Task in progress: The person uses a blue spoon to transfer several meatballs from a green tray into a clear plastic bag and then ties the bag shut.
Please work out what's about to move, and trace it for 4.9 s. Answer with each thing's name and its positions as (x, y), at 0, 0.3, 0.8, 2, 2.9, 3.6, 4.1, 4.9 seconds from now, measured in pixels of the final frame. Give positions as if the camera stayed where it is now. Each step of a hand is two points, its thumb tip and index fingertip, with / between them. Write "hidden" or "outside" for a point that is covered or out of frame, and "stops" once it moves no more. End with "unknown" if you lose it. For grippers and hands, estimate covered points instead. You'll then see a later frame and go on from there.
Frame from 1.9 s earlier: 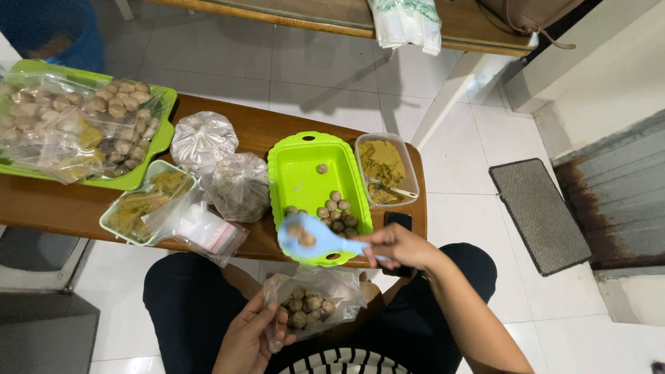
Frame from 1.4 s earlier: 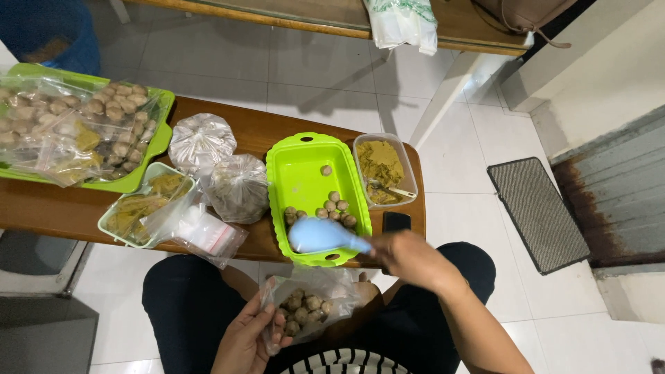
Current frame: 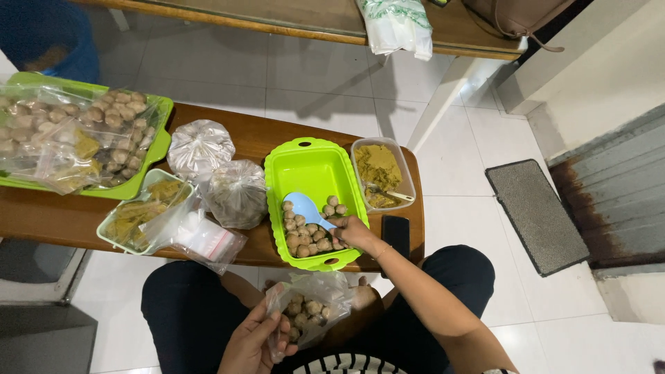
blue plastic spoon: (310, 211) (310, 212) (310, 217) (322, 299) (326, 237) (336, 194) (321, 202) (322, 179)
right hand: (330, 231)/(324, 227) (330, 230)/(327, 222) (328, 232)/(327, 228) (381, 301)/(347, 293) (371, 263)/(349, 241) (363, 223)/(352, 204) (344, 225)/(338, 213) (340, 209)/(337, 195)

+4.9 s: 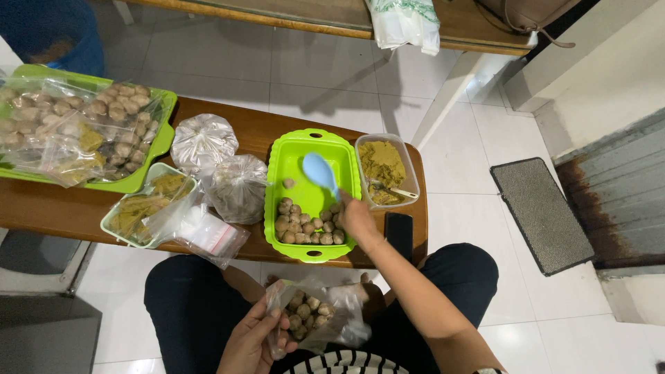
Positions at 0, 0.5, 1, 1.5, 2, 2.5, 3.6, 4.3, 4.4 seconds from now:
blue plastic spoon: (323, 176) (310, 180) (310, 202) (314, 208) (308, 204) (325, 210) (334, 200) (307, 205) (310, 205)
right hand: (341, 206)/(338, 192) (332, 202)/(329, 189) (328, 220)/(325, 211) (331, 221)/(327, 215) (322, 221)/(318, 213) (350, 230)/(340, 220) (370, 223)/(355, 210) (332, 218)/(326, 212) (332, 220)/(329, 212)

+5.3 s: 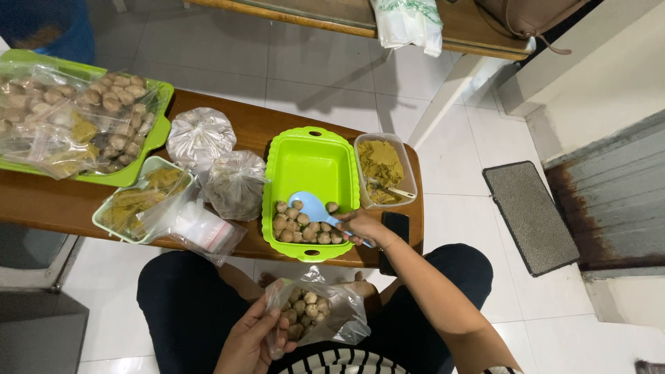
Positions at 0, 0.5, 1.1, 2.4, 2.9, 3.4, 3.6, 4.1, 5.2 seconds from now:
blue plastic spoon: (316, 210) (326, 207) (331, 204) (334, 283) (348, 216) (312, 239) (313, 232) (312, 207) (338, 157)
right hand: (336, 227)/(332, 219) (347, 222)/(341, 214) (352, 222)/(347, 212) (383, 291)/(365, 291) (408, 251)/(381, 225) (354, 262)/(332, 241) (354, 267)/(338, 240) (343, 245)/(339, 250) (360, 196)/(353, 171)

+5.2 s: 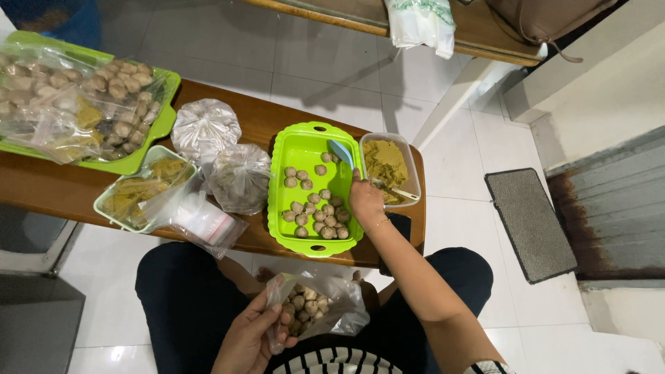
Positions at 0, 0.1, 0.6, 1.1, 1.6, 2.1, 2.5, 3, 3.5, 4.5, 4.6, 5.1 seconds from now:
blue plastic spoon: (343, 155) (339, 159) (331, 166) (317, 193) (319, 199) (331, 227) (332, 301) (335, 203) (304, 182) (330, 255) (344, 215) (330, 218)
right hand: (363, 195)/(357, 170) (361, 194)/(354, 173) (357, 202)/(348, 180) (333, 213)/(329, 206) (336, 220)/(334, 209) (369, 250)/(351, 238) (377, 311)/(354, 301) (376, 226)/(358, 213) (328, 204)/(322, 191) (387, 283)/(373, 272) (400, 246)/(383, 233) (372, 241)/(354, 222)

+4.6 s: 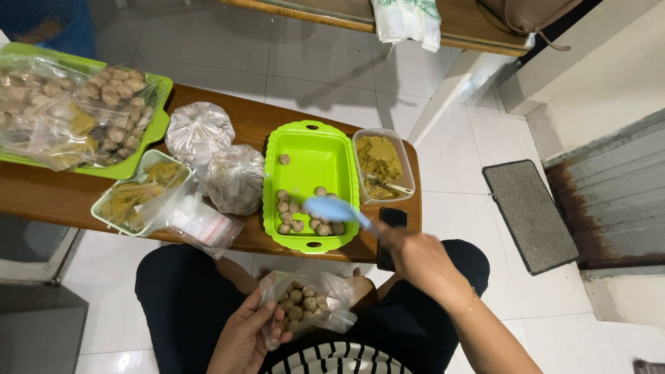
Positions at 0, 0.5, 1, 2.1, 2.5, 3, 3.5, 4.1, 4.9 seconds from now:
blue plastic spoon: (336, 210) (325, 215) (336, 180) (322, 211) (329, 210) (326, 285) (328, 190) (308, 202) (325, 247)
right hand: (392, 238)/(375, 226) (367, 236)/(349, 218) (366, 213)/(356, 190) (341, 229)/(337, 221) (353, 230)/(346, 220) (376, 300)/(346, 283) (354, 213)/(347, 199) (326, 220)/(324, 211) (377, 270)/(354, 253)

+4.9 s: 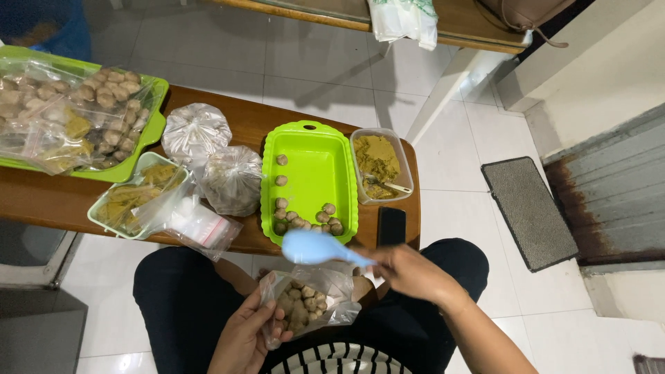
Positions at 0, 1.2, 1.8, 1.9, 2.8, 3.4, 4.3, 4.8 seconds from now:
blue plastic spoon: (322, 248) (302, 198) (318, 221) (321, 241) (321, 201) (300, 207) (309, 214) (305, 225)
round brown meatball: (282, 160) (281, 187) (289, 213) (290, 242) hidden hidden hidden hidden
right hand: (375, 271)/(351, 254) (322, 217)/(319, 207) (356, 243)/(341, 232) (366, 258)/(346, 245) (364, 232)/(344, 209) (324, 231)/(318, 215) (331, 234)/(325, 223) (327, 243)/(322, 233)

